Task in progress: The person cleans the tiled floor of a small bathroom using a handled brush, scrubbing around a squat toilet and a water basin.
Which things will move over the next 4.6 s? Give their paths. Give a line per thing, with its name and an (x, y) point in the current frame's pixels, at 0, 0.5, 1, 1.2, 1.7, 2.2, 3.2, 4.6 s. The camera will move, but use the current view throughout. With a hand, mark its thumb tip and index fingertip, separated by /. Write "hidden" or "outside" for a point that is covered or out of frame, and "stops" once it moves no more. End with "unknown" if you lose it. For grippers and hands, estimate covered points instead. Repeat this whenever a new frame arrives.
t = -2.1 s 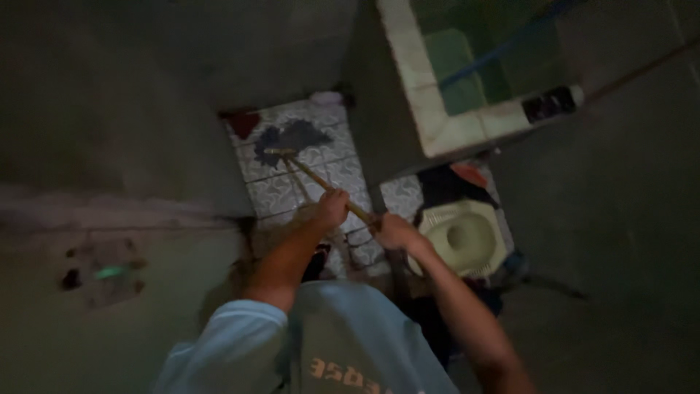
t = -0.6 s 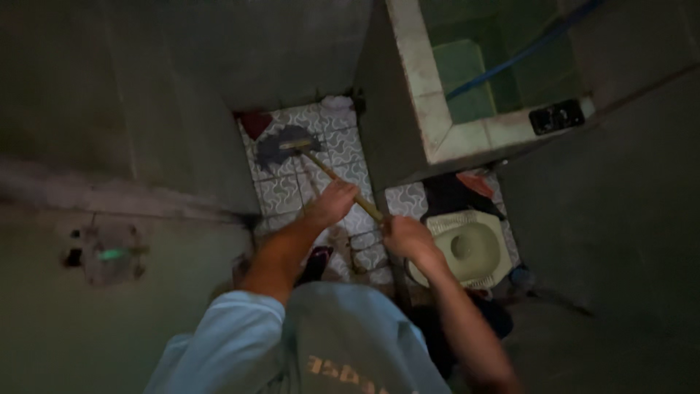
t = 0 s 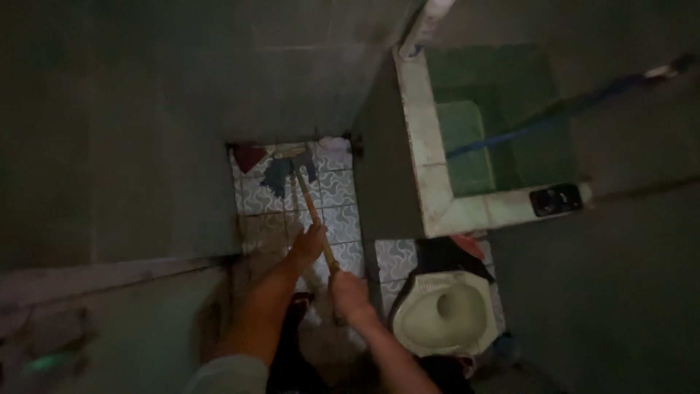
mop with yellow handle and grey cloth head: (310, 205) (307, 204) (310, 210) (310, 208) (313, 216) (301, 197) (305, 201) (331, 252)
left hand: (326, 238)/(330, 226) (318, 237)/(321, 230) (324, 246)/(321, 234) (317, 243)/(314, 232) (340, 243)/(334, 237) (321, 221)/(315, 219) (325, 220)/(320, 219) (352, 291)/(348, 292)
right hand: (336, 283)/(338, 281) (335, 290)/(336, 284) (311, 295)/(320, 288) (309, 299)/(321, 288) (333, 288)/(333, 277) (304, 259)/(316, 229) (312, 254)/(321, 224) (351, 354)/(354, 350)

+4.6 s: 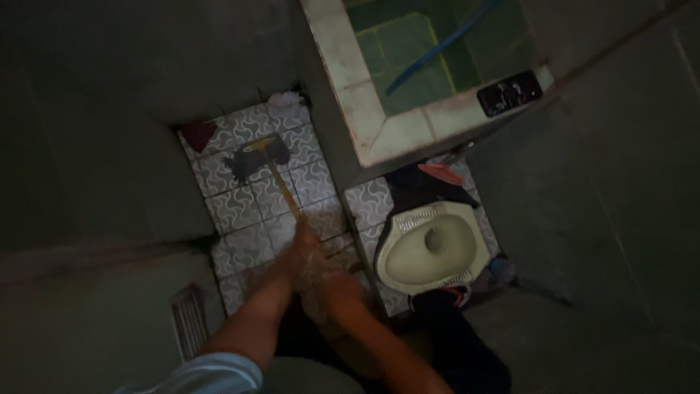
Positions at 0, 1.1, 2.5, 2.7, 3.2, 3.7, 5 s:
mop with yellow handle and grey cloth head: (287, 195) (271, 170) (284, 222) (274, 206) (265, 167) (266, 173) (258, 173)
left hand: (319, 230)/(316, 232) (301, 195)/(300, 198) (311, 243)/(311, 246) (302, 227)/(303, 231) (289, 182)/(290, 185) (296, 192)/(297, 196) (284, 194)/(287, 197)
right hand: (326, 288)/(330, 284) (306, 248)/(307, 228) (323, 309)/(323, 294) (313, 296)/(317, 288) (299, 243)/(299, 226) (303, 252)/(294, 219) (287, 244)/(289, 219)

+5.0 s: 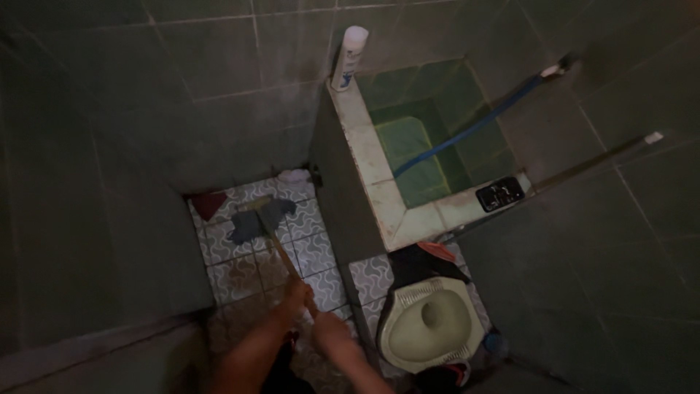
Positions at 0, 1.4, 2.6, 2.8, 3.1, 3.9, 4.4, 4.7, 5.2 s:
mop with yellow handle and grey cloth head: (284, 257) (278, 255) (265, 293) (270, 293) (305, 312) (313, 270) (303, 248) (305, 265) (314, 338)
left hand: (304, 276)/(307, 280) (292, 278)/(293, 279) (288, 312)/(286, 311) (293, 309)/(291, 307) (331, 327)/(328, 323) (330, 293)/(326, 289) (320, 264)/(315, 260) (325, 284)/(320, 278) (339, 352)/(333, 341)
right hand: (312, 330)/(312, 303) (299, 332)/(301, 322) (300, 375)/(305, 360) (299, 376)/(306, 361) outside/(348, 387) (345, 352)/(350, 343) (331, 318)/(331, 286) (336, 341)/(333, 308) outside

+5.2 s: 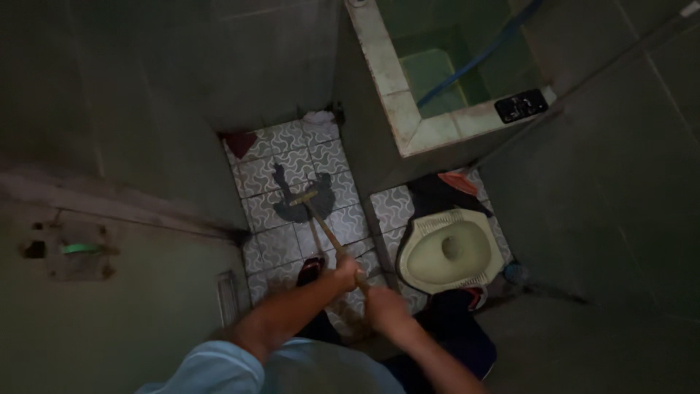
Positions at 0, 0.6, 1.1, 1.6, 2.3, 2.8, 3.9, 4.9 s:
mop with yellow handle and grey cloth head: (330, 235) (313, 185) (296, 159) (302, 155) (351, 178) (315, 153) (301, 136) (302, 148)
left hand: (355, 253)/(350, 247) (326, 206)/(321, 201) (312, 176)/(307, 158) (322, 181)/(323, 179) (380, 217)/(380, 217) (335, 177)/(337, 183) (317, 169)/(321, 160) (323, 182)/(322, 175)
right hand: (370, 308)/(373, 306) (337, 248)/(338, 234) (314, 189)/(313, 181) (313, 202)/(318, 207) (402, 212)/(395, 223) (329, 194)/(334, 198) (341, 188)/(345, 202) (321, 189)/(327, 195)

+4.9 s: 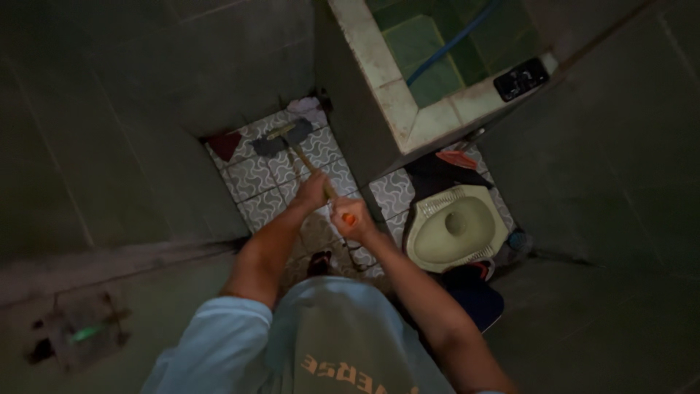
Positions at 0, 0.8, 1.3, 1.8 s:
mop with yellow handle and grey cloth head: (306, 163) (345, 184) (334, 168) (336, 170)
left hand: (330, 189)/(328, 182) (375, 206)/(371, 205) (360, 190)/(360, 188) (369, 191)/(363, 193)
right hand: (334, 213)/(341, 218) (394, 215)/(403, 225) (371, 213)/(379, 220) (385, 206)/(393, 212)

